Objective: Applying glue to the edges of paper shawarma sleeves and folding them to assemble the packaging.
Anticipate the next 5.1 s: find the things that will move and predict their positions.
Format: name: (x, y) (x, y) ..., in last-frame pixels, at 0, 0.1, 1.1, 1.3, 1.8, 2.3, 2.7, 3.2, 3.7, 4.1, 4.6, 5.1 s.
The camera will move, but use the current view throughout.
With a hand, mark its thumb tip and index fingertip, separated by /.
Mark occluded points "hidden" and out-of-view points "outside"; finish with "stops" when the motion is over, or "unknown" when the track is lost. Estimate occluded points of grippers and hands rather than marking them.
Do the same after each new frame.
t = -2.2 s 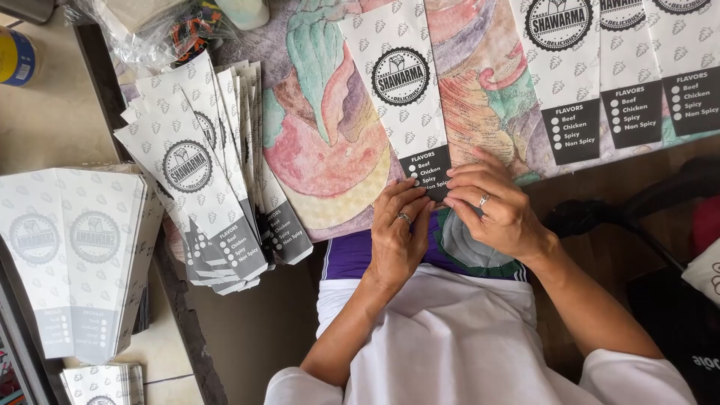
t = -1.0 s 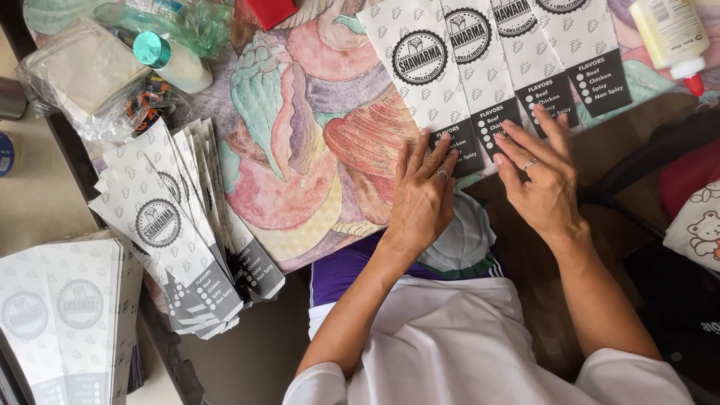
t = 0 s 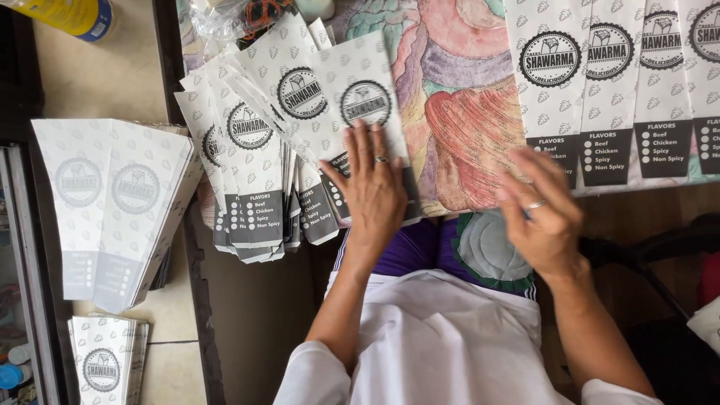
printed shawarma paper sleeve: (370, 128) (405, 133) (454, 105) (456, 105) (457, 105) (501, 95) stops
printed shawarma paper sleeve: hidden hidden hidden hidden hidden hidden hidden (389, 120) (427, 110) (432, 106) (438, 108) (439, 108)
printed shawarma paper sleeve: (313, 115) (308, 116) (308, 116) (308, 116) (308, 116) (308, 116) (308, 116) (345, 130) (343, 118) (307, 131) stops
left hand: (397, 157)/(375, 124) (417, 164)/(403, 127) (470, 209)/(466, 203) (468, 205)/(465, 200) (453, 200)/(467, 183) (492, 195)/(513, 174) (484, 190)/(494, 164) (441, 186)/(436, 152) (391, 179)/(393, 144) (447, 212)/(447, 196) (447, 206)/(445, 203) (436, 204)/(448, 193)
right hand: (498, 186)/(496, 170) (437, 208)/(430, 188) (473, 203)/(475, 201) (474, 198)/(478, 198) (489, 194)/(485, 189) (551, 181)/(552, 166) (555, 182)/(554, 172) (477, 183)/(471, 165) (451, 205)/(447, 183) (458, 207)/(459, 192) (458, 200)/(460, 200) (469, 196)/(465, 195)

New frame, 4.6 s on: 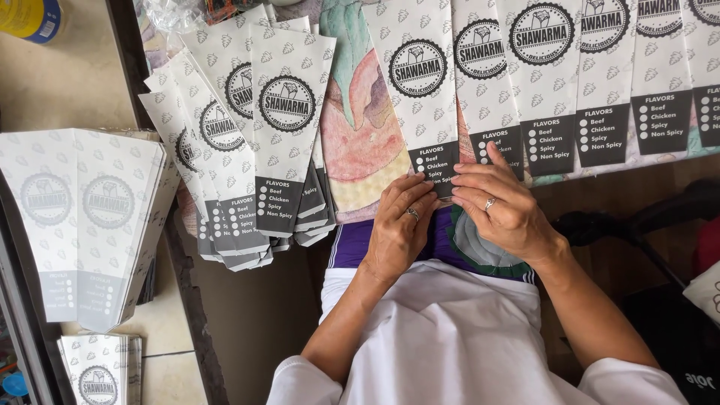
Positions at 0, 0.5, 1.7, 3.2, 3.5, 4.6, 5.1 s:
printed shawarma paper sleeve: (423, 94) (424, 95) (435, 88) (443, 87) stops
printed shawarma paper sleeve: (285, 128) (285, 128) (333, 126) (386, 102) stops
printed shawarma paper sleeve: hidden hidden hidden hidden hidden (215, 139) (328, 126)
left hand: (439, 199)/(436, 195) (428, 196)/(439, 185) (402, 180)/(367, 150) (405, 201)/(403, 198) (391, 199)/(400, 194) (235, 184)/(238, 185) (372, 169)/(360, 162)
right hand: (450, 193)/(452, 192) (461, 187)/(457, 186) (449, 192)/(449, 166) (415, 197)/(421, 197) (421, 194)/(423, 194) stops

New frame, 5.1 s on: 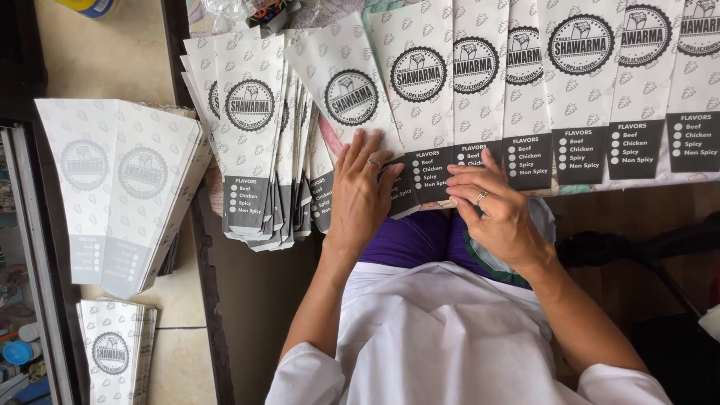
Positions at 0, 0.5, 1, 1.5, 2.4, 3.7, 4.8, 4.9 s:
printed shawarma paper sleeve: (360, 119) (376, 109) stops
left hand: (403, 163)/(391, 156) (395, 164)/(400, 145) (395, 212)/(389, 204) (388, 206)/(386, 203) (379, 210)/(392, 200) (536, 153)/(553, 144) (708, 181)/outside (709, 181)/outside
right hand: (449, 194)/(449, 192) (454, 195)/(446, 193) (428, 199)/(422, 196) (398, 201)/(403, 202) (472, 134)/(471, 130) outside outside outside

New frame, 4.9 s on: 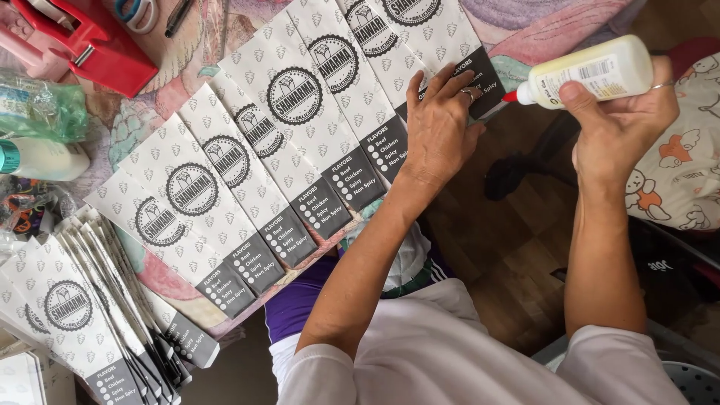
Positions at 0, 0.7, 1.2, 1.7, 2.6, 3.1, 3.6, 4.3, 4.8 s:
white glue bottle with red nozzle: (588, 74) (559, 89) (570, 85) (562, 91) (539, 107) (525, 115) (539, 113) (529, 117) (554, 109)
left hand: (477, 130)/(475, 95) (492, 124)/(475, 94) (472, 108)/(474, 98) (449, 112)/(473, 98) (436, 146)/(431, 126) (433, 163)/(431, 125) (444, 146)/(429, 125) (410, 144)/(431, 124) (402, 140)/(432, 122)
right hand: (562, 80)/(614, 70) (536, 101)/(583, 83) (550, 92)/(600, 83) (540, 100)/(585, 85) (524, 115)/(565, 107) (507, 125)/(548, 111) (520, 120)/(564, 112) (513, 124)/(556, 117) (540, 114)/(580, 104)

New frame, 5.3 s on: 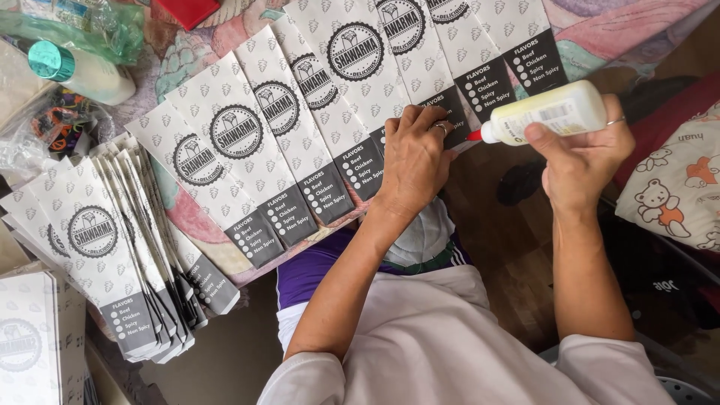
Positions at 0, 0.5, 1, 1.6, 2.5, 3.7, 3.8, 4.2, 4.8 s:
white glue bottle with red nozzle: (546, 115) (544, 117) (509, 130) (537, 120) (506, 131) (461, 152) (470, 148) (513, 136) (419, 174)
left hand: (449, 152)/(446, 131) (459, 152)/(448, 129) (443, 137)/(448, 128) (423, 142)/(451, 129) (406, 165)/(405, 158) (387, 166)/(406, 155) (387, 167)/(406, 153) (367, 168)/(376, 162) (380, 208)/(368, 186)
right hand: (530, 124)/(570, 109) (526, 125)/(566, 109) (492, 139)/(527, 123) (521, 128)/(558, 112) (493, 142)/(530, 128) (445, 164)/(477, 143) (455, 159)/(486, 136) (505, 145)/(537, 120) (406, 188)/(428, 162)

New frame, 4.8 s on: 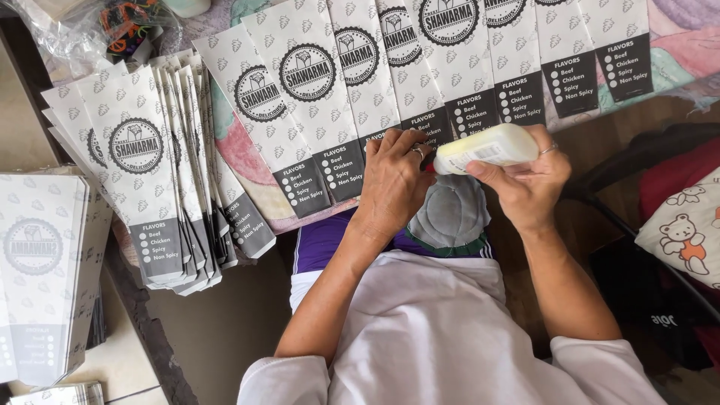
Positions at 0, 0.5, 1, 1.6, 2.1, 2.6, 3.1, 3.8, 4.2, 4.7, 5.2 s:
white glue bottle with red nozzle: (488, 151) (529, 142) (518, 140) (534, 138) (469, 150) (458, 155) (447, 161) (450, 154) (395, 172) (433, 161) (396, 174)
left hand: (434, 181)/(428, 156) (432, 160)/(431, 154) (404, 161)/(429, 149) (404, 158)/(431, 149) (391, 181)/(386, 161) (398, 190)/(385, 160) (377, 168)/(386, 161) (341, 181)/(341, 184) (349, 213)/(340, 185) (350, 198)/(340, 185) (331, 190)/(339, 184)
right hand: (471, 163)/(502, 140) (515, 153)/(553, 135) (504, 150)/(538, 128) (522, 146)/(561, 126) (456, 162)/(487, 146) (447, 168)/(471, 144) (435, 173)/(460, 150) (442, 168)/(470, 146) (388, 185)/(410, 159) (423, 169)/(447, 148) (393, 185)/(417, 162)

